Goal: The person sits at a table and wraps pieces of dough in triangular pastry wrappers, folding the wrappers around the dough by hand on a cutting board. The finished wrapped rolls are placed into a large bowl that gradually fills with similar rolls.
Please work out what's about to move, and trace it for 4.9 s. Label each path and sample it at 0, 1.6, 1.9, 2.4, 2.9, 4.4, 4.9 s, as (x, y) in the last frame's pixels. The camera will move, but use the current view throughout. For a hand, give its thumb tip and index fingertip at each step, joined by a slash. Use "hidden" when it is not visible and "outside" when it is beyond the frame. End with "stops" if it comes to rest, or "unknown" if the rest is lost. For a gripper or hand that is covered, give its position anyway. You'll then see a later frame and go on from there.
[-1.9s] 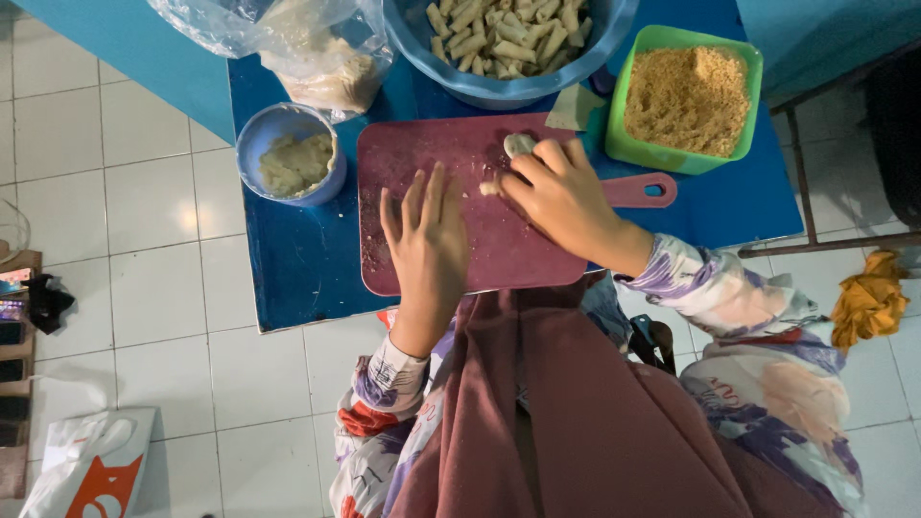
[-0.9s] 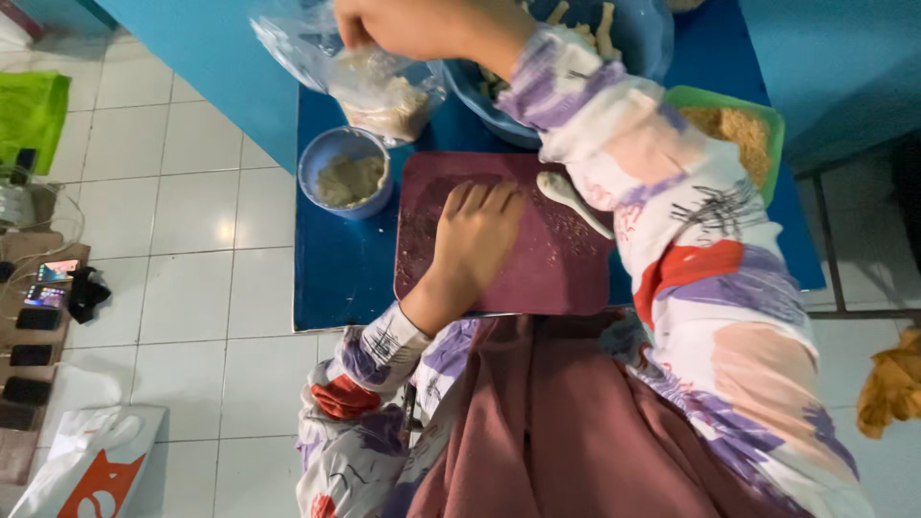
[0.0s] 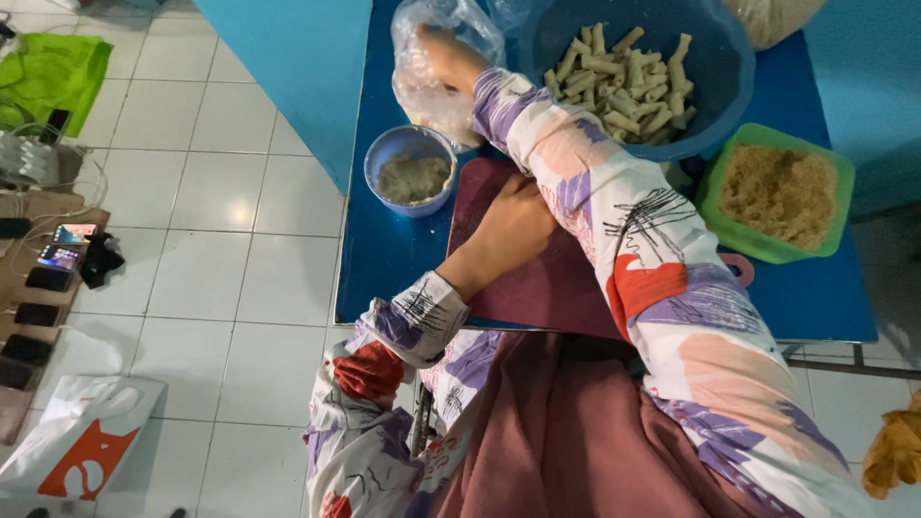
clear plastic bag of wrappers: (443, 72) (502, 58) (492, 50) (504, 72) stops
stack of triangular pastry wrappers: hidden hidden (539, 176) (491, 238) (496, 242) (536, 247) (561, 241)
maroon cutting board: (535, 253) (535, 253) (535, 253) (535, 253) (546, 247) (591, 246) (607, 247)
left hand: (554, 221)/(569, 203) (512, 136)/(487, 87) (464, 108)/(483, 75) (497, 232)/(479, 204) (496, 241)/(463, 228) (537, 248)/(496, 231) (574, 264)/(560, 208)

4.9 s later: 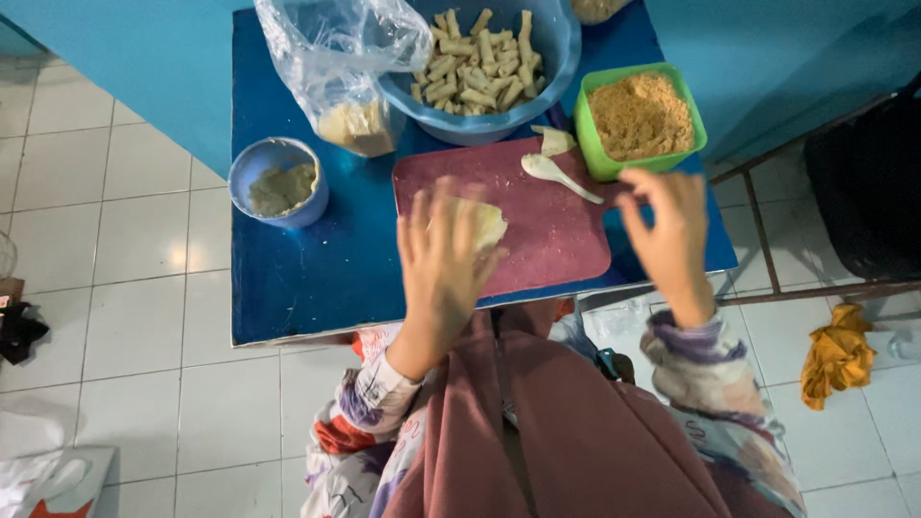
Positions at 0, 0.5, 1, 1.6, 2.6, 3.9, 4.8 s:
stack of triangular pastry wrappers: (473, 226) (465, 229) (449, 234) (449, 238) (433, 237) (431, 232) (398, 240)
green container of filling: (640, 119) (643, 116) (657, 161) (661, 170) stops
left hand: (491, 246)/(464, 195) (469, 249)/(487, 208) (452, 263)/(461, 204) (455, 265)/(458, 202) (443, 258)/(427, 218) (428, 241)/(424, 238) (416, 263)/(375, 216)
right hand: (610, 213)/(616, 181) (629, 171)/(638, 157) (644, 225)/(657, 213) (639, 237)/(654, 217) (468, 252)/(462, 234) (454, 239)/(451, 230) (430, 261)/(421, 235)

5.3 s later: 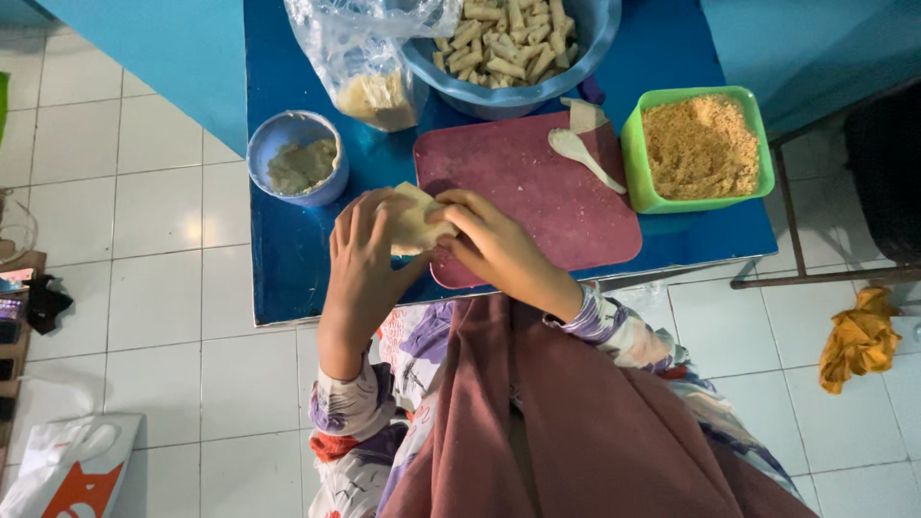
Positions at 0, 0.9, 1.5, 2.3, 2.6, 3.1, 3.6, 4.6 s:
white plastic spoon: (580, 154) (580, 154) (580, 154) (580, 154) (580, 154) (575, 152) (572, 151) (549, 183)
thin triangular pastry wrapper: hidden (416, 205) (394, 169) (444, 173) (511, 219) (513, 175) (524, 216) (526, 221)
left hand: (430, 254)/(399, 199) (407, 223)/(400, 218) (364, 152)/(355, 146) (411, 206)/(398, 176) (502, 244)/(476, 182) (488, 192)/(484, 177) (500, 248)/(509, 231) (501, 265)/(520, 229)
right hand: (448, 243)/(433, 214) (447, 255)/(428, 238) (444, 248)/(430, 222) (475, 166)/(481, 154) (521, 210)/(524, 195) (531, 176)/(538, 160) (582, 188)/(578, 168) (560, 210)/(533, 186)

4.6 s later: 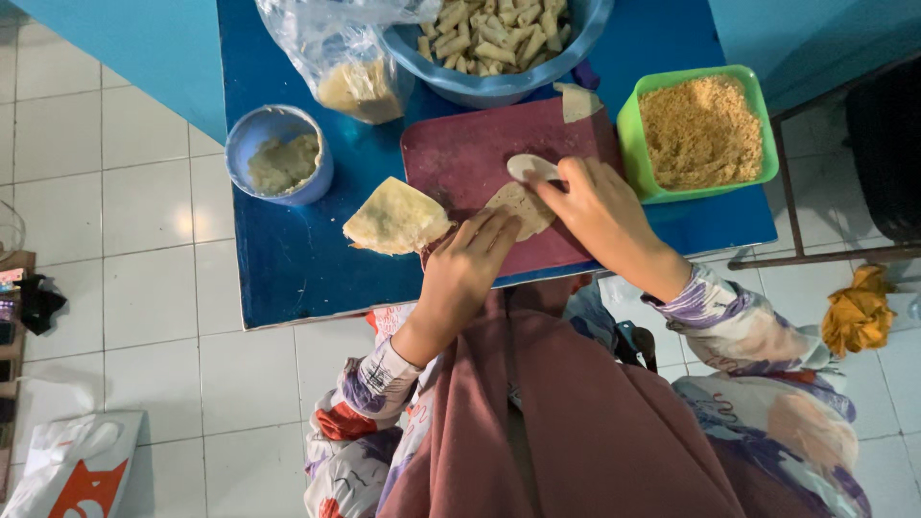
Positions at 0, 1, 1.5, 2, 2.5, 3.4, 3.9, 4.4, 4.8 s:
white plastic spoon: (543, 171) (552, 143) (581, 142) stops
left hand: (496, 255)/(514, 218) (496, 254)/(515, 216) (480, 239)/(485, 207) (481, 230)/(471, 224) (503, 233)/(483, 200) (502, 228)/(501, 217) (510, 233)/(500, 218) (501, 226)/(494, 223) (507, 210)/(498, 209)
right hand: (555, 198)/(527, 174) (562, 160)/(571, 148) (659, 139)/(656, 126) (665, 141)/(670, 147) (531, 202)/(530, 195) (541, 215)/(551, 206) (533, 230)/(527, 217) (520, 245)/(518, 220) (526, 213)/(523, 204)

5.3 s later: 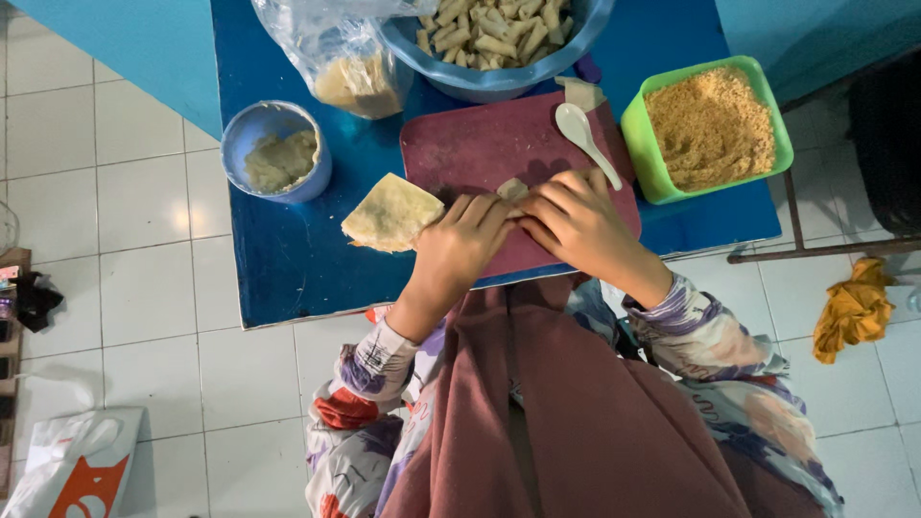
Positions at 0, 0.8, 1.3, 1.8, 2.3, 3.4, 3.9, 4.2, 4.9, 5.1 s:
stack of triangular pastry wrappers: (391, 214) (391, 214) (391, 214) (391, 214) (398, 209) (416, 212) (371, 219) (411, 217) (392, 216) (392, 216)
white plastic spoon: (584, 138) (584, 138) (584, 138) (584, 138) (584, 138) (454, 200) (546, 151) (478, 192) (567, 148) (563, 155)
thin triangular pastry wrapper: (514, 200) (519, 198) (515, 185) (509, 160) hidden hidden hidden hidden hidden hidden
thin triangular pastry wrapper: hidden hidden hidden hidden hidden (404, 187) (439, 154) (386, 166) (526, 198) (536, 197)
left hand: (508, 221)/(507, 208) (496, 218)/(513, 180) (496, 209)/(505, 177) (463, 218)/(460, 183) (423, 203)/(427, 193) (395, 192)/(382, 161) (433, 143)/(409, 101) (364, 150)/(343, 103) (559, 205)/(563, 166) (532, 242)/(540, 212)
right hand: (526, 222)/(527, 207) (526, 213)/(522, 194) (528, 193)/(525, 177) (517, 179)/(521, 162) (586, 92)/(595, 45) (460, 218)/(450, 196) (537, 180)/(535, 156) (486, 215)/(481, 197) (593, 173)/(571, 143) (589, 183)/(555, 154)

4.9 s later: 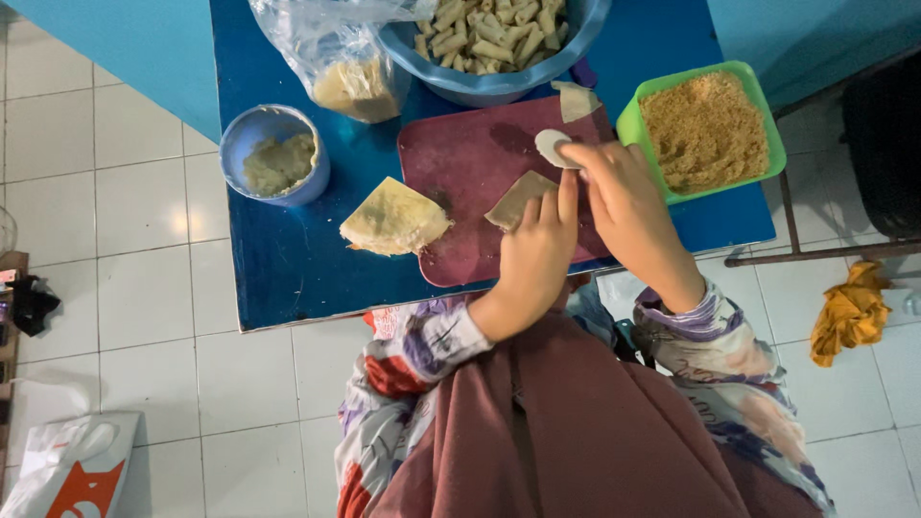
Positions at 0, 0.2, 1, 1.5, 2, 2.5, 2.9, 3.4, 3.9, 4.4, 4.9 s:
white plastic spoon: (564, 152) (561, 159) (550, 169) (573, 132) (576, 149) stops
left hand: (557, 209)/(561, 170) (530, 245)/(538, 216) (500, 232)/(508, 208) (498, 218)/(488, 208) (498, 216)/(481, 214) (496, 219)/(489, 210) (506, 225)/(485, 190) (512, 227)/(484, 194) (509, 210)/(502, 192) (518, 220)/(512, 205) (506, 230)/(507, 218)
right hand: (591, 177)/(568, 147) (586, 187)/(553, 158) (579, 196)/(551, 172) (585, 164)/(581, 153) (683, 151)/(700, 130) (684, 132)/(682, 144) (541, 191)/(543, 187) (523, 219)/(522, 209) (556, 207)/(564, 191) (544, 217)/(539, 205) (531, 243)/(529, 213)

